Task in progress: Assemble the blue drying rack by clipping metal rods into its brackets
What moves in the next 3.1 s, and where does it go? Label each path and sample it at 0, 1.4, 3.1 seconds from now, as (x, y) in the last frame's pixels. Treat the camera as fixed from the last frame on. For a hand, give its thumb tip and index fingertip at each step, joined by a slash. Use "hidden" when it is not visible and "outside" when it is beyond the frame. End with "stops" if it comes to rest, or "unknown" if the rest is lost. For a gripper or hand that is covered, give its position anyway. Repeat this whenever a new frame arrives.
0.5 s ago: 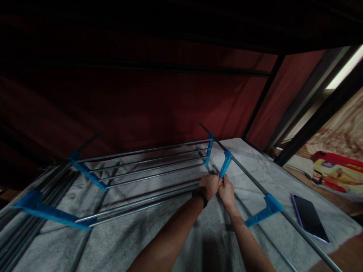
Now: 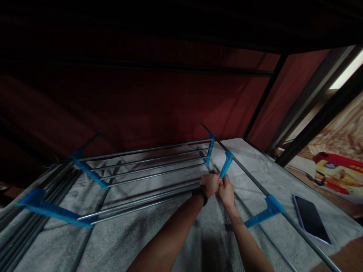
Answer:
metal rod: (153, 198) (153, 197) (171, 192)

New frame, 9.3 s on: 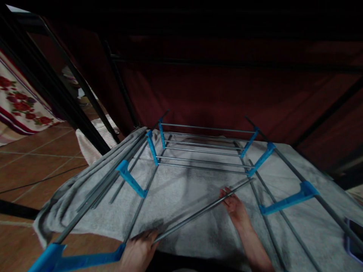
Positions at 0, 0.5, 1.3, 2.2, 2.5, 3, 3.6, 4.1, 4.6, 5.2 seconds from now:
metal rod: (199, 214) (213, 198) (216, 192) (215, 194) (215, 190) (211, 169) (208, 162) (210, 159) (212, 156) (212, 156)
left hand: (153, 240)/(159, 236) (165, 203)/(169, 203) (175, 193)/(178, 193) (164, 191)/(166, 180) (162, 186)/(162, 174) (151, 157)/(146, 149) (154, 155)/(153, 147) (155, 155)/(154, 148) (155, 155)/(153, 148) (154, 152)/(153, 148)
right hand: (229, 196)/(225, 190) (230, 197)/(227, 196) (208, 199)/(205, 194) (193, 194)/(185, 189) (189, 188)/(180, 183) (179, 161)/(175, 156) (176, 156)/(171, 153) (173, 154)/(171, 153) stops

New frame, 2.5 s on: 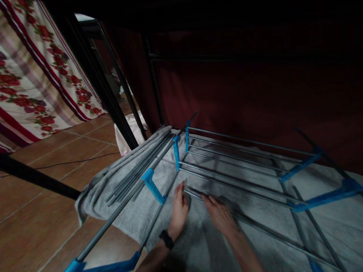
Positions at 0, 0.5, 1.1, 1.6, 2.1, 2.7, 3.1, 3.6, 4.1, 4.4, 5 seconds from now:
metal rod: (245, 220) (244, 193) (241, 183) (245, 180) (247, 176) (247, 176) (248, 175) (242, 176) stops
left hand: (182, 195)/(183, 182) (175, 162)/(171, 152) (177, 160)/(177, 151) (178, 160)/(178, 151) (179, 160)/(177, 152) (178, 156)/(177, 152) (177, 156)/(176, 152) (178, 157)/(178, 151) (178, 156)/(177, 151) (178, 157)/(176, 151) (180, 161)/(175, 151)
right hand: (211, 206)/(201, 196) (204, 173)/(199, 166) (201, 166)/(196, 161) (199, 164)/(195, 161) (199, 163)/(194, 161) (198, 162)/(195, 162) (196, 160)/(194, 162) (197, 162)/(195, 161) (196, 161)/(195, 164) (196, 161)/(195, 162) (197, 163)/(194, 161)

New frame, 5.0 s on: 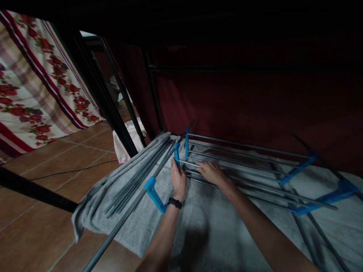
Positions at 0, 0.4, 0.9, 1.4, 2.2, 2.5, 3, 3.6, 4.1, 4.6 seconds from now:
metal drying rack with blue brackets: (233, 169) (232, 161) (232, 161) (232, 161) (233, 164) stops
metal rod: (245, 180) (242, 179) (240, 176) (233, 174) (227, 171) stops
left hand: (181, 168)/(175, 157) (194, 183)/(194, 167) (236, 185)/(247, 173) (302, 197)/(310, 193) (329, 200)/(317, 198) (327, 199)/(316, 198) (321, 197)/(316, 199) (320, 196)/(320, 198) stops
right hand: (197, 169)/(195, 167) (224, 176)/(216, 168) (271, 194)/(263, 180) (327, 213)/(335, 205) (320, 200)/(314, 191) (321, 199)/(314, 192) unknown

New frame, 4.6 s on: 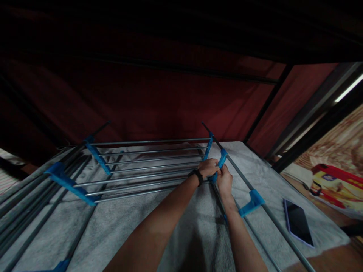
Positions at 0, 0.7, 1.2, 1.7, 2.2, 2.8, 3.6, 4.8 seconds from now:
left hand: (218, 169)/(219, 168) (218, 170)/(218, 168) (184, 176)/(186, 170) (186, 176)/(185, 175) (187, 176)/(185, 174) (178, 176)/(180, 174) (179, 176)/(180, 175) (111, 227)/(104, 214)
right hand: (219, 170)/(218, 164) (219, 171)/(217, 164) (217, 173)/(218, 168) (217, 172)/(219, 172) (218, 172)/(219, 171) (217, 173)/(218, 173) (217, 173)/(217, 172) (198, 216)/(200, 202)

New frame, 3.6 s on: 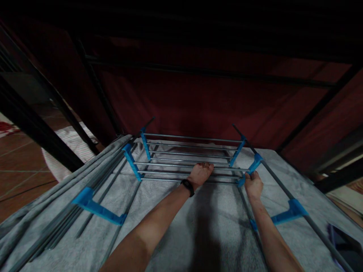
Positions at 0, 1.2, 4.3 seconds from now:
left hand: (209, 170)/(210, 170) (153, 199)/(148, 188) (143, 169)/(134, 161)
right hand: (247, 175)/(246, 174) (223, 212)/(225, 200) unknown

